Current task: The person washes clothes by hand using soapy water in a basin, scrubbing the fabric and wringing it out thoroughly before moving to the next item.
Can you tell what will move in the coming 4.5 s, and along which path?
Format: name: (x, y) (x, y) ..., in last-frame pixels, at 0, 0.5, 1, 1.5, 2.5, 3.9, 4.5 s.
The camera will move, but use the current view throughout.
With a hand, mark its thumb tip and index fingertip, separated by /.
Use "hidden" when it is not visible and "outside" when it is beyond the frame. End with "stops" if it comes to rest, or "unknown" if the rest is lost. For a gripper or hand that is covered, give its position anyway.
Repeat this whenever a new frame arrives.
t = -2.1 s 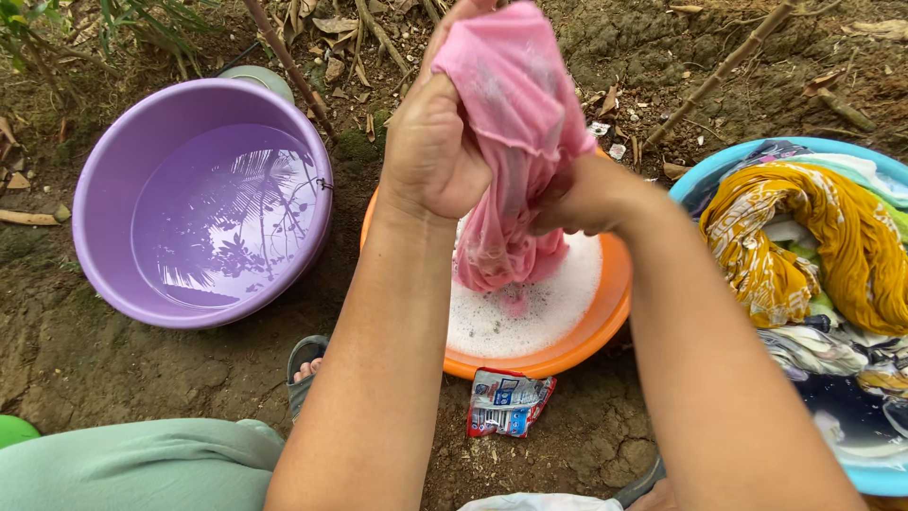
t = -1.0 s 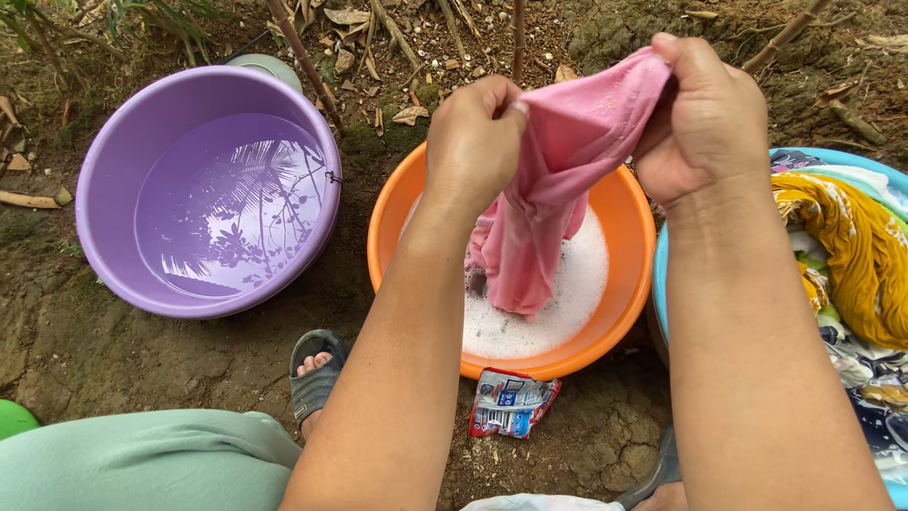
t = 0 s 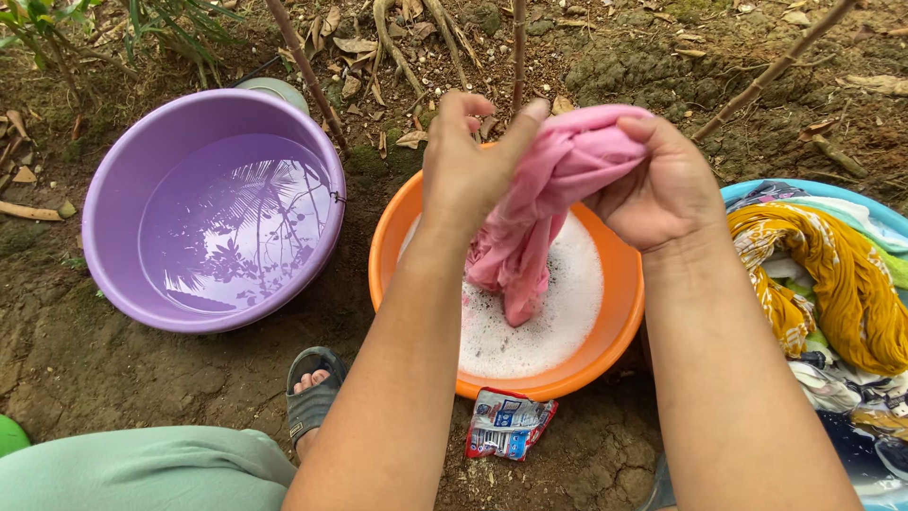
pink garment: (536, 199) (560, 209) (540, 214) (526, 217) (555, 210) (556, 188) (544, 223)
left hand: (527, 110)/(491, 123) (579, 158)/(541, 173) (499, 117)/(519, 123) (482, 100)/(502, 110) (539, 156)/(549, 159) (522, 112)/(507, 136) (550, 142)/(548, 148)
right hand: (623, 114)/(592, 110) (622, 103)/(600, 111) (575, 141)/(562, 153) (552, 163)/(554, 173) (612, 120)/(585, 128) (663, 98)/(661, 108) (596, 144)/(603, 153)

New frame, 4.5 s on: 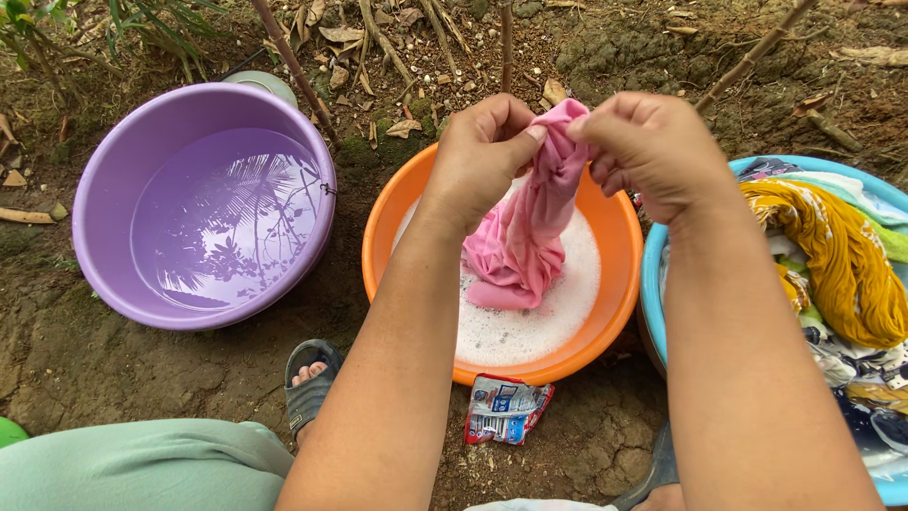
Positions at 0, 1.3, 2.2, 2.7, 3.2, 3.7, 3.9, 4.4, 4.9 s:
pink garment: (536, 210) (525, 221) (523, 208) (536, 202) (520, 203) (528, 205) (544, 204) (526, 204) (582, 174)
left hand: (540, 126)/(539, 133) (499, 179)/(508, 171) (498, 115)/(525, 123) (558, 110)/(535, 122) (507, 95)/(515, 110) (558, 155)/(541, 140) (541, 138)/(537, 139) (510, 94)/(524, 95) (571, 140)/(583, 135)
right hand: (588, 128)/(595, 137) (566, 125)/(549, 139) (548, 155)/(557, 157) (631, 70)/(631, 76) (564, 163)/(565, 153) (600, 123)/(569, 111) (603, 109)/(566, 112) (551, 142)/(552, 127) (648, 84)/(667, 51)

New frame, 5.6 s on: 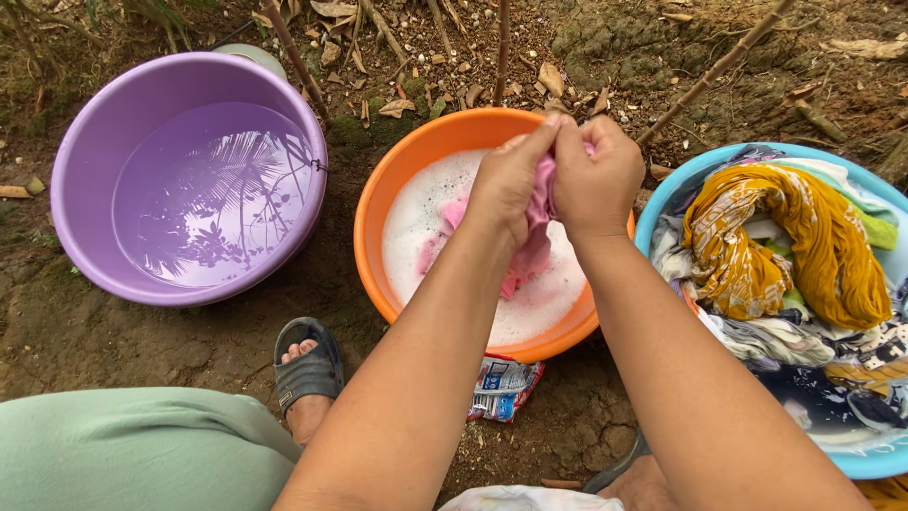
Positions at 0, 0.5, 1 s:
pink garment: (529, 227) (489, 242) (492, 222)
left hand: (550, 118)/(557, 141) (499, 250)/(483, 211) (499, 286)/(486, 231)
right hand: (564, 119)/(570, 152) (503, 255)/(508, 222) (516, 282)/(495, 237)

